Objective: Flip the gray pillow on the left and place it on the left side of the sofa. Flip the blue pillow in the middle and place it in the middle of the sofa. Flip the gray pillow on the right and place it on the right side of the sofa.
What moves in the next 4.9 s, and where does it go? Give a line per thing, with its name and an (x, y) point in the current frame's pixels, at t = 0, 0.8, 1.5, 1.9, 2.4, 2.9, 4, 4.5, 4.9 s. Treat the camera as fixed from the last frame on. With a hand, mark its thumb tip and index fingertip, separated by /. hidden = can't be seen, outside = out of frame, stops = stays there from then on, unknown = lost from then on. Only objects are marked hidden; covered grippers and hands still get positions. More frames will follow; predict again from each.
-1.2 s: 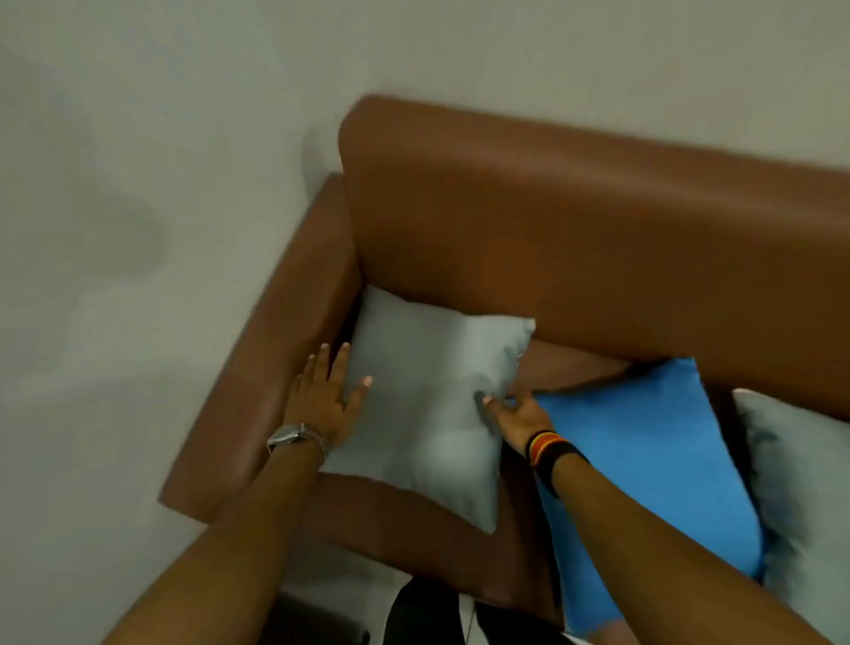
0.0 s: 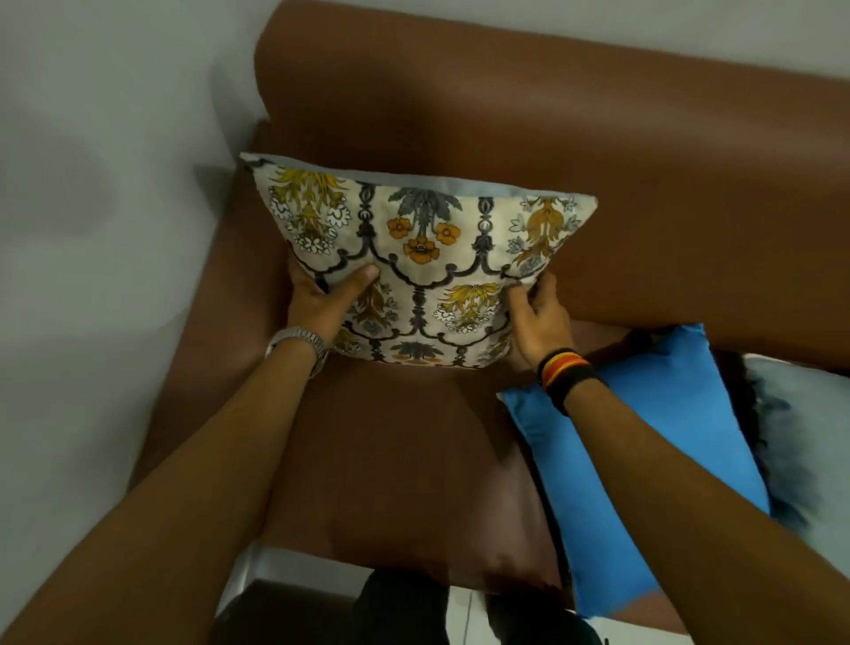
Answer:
gray pillow with cream floral side: (418, 266) (355, 287) stops
blue pillow with fan-patterned side: (644, 459) (693, 505) (706, 430) (707, 384) (704, 311) (693, 321) stops
gray pillow with cream floral side: (806, 446) (806, 446) (806, 446) (806, 446) (806, 446) (796, 479) outside outside outside
left hand: (375, 268)/(301, 245) (623, 491)/(626, 506) (578, 479)/(558, 438) (689, 368)/(585, 340) (661, 342)/(588, 284) (775, 479)/(721, 443) outside outside outside
right hand: (507, 280)/(519, 279) (775, 476)/(767, 492) outside/(828, 442) (792, 390)/(793, 368) (776, 340)/(810, 308) outside outside outside outside

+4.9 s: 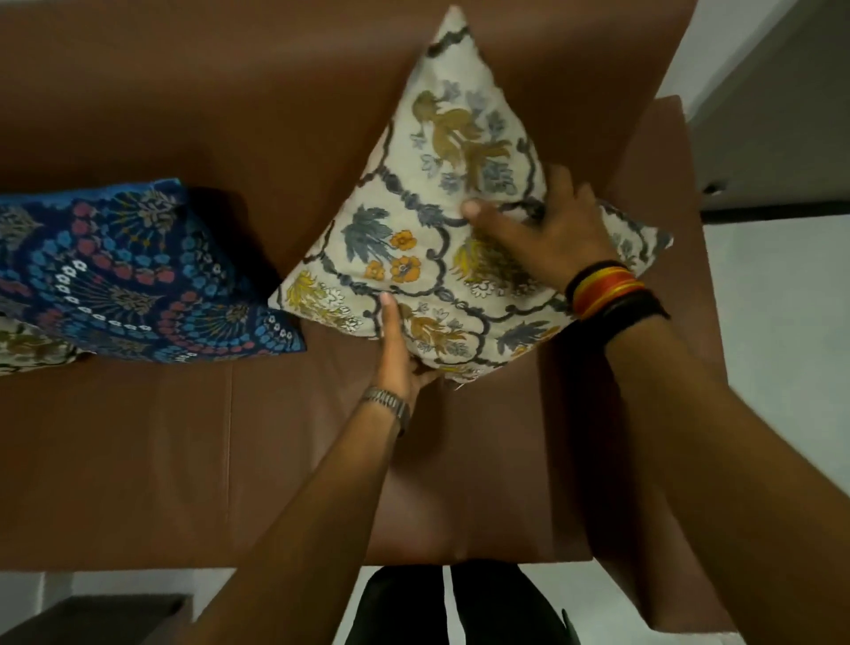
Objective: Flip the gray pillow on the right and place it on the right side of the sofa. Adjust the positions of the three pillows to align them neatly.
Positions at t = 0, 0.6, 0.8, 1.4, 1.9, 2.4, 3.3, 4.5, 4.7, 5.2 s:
gray pillow with cream floral side: (27, 348) (27, 348) (27, 348) (27, 348) (27, 348) (27, 348) outside outside stops
blue pillow with fan-patterned side: (113, 279) (113, 279) (113, 279) (98, 251) (138, 244) (177, 250) (177, 250) (177, 250) (155, 247) (134, 247)
gray pillow with cream floral side: (452, 233) (486, 233) (452, 251) stops
left hand: (386, 295)/(419, 303) (266, 353)/(288, 366) (110, 357)/(97, 365) (69, 324)/(143, 326) (94, 313)/(177, 314) outside outside outside outside/(42, 355) (71, 350)/(132, 347)
right hand: (466, 203)/(525, 175) (532, 283)/(610, 252) (274, 355)/(330, 357) (66, 208)/(137, 214) (109, 210)/(175, 202) outside/(43, 370) outside outside outside/(46, 221) (89, 274)/(185, 214)

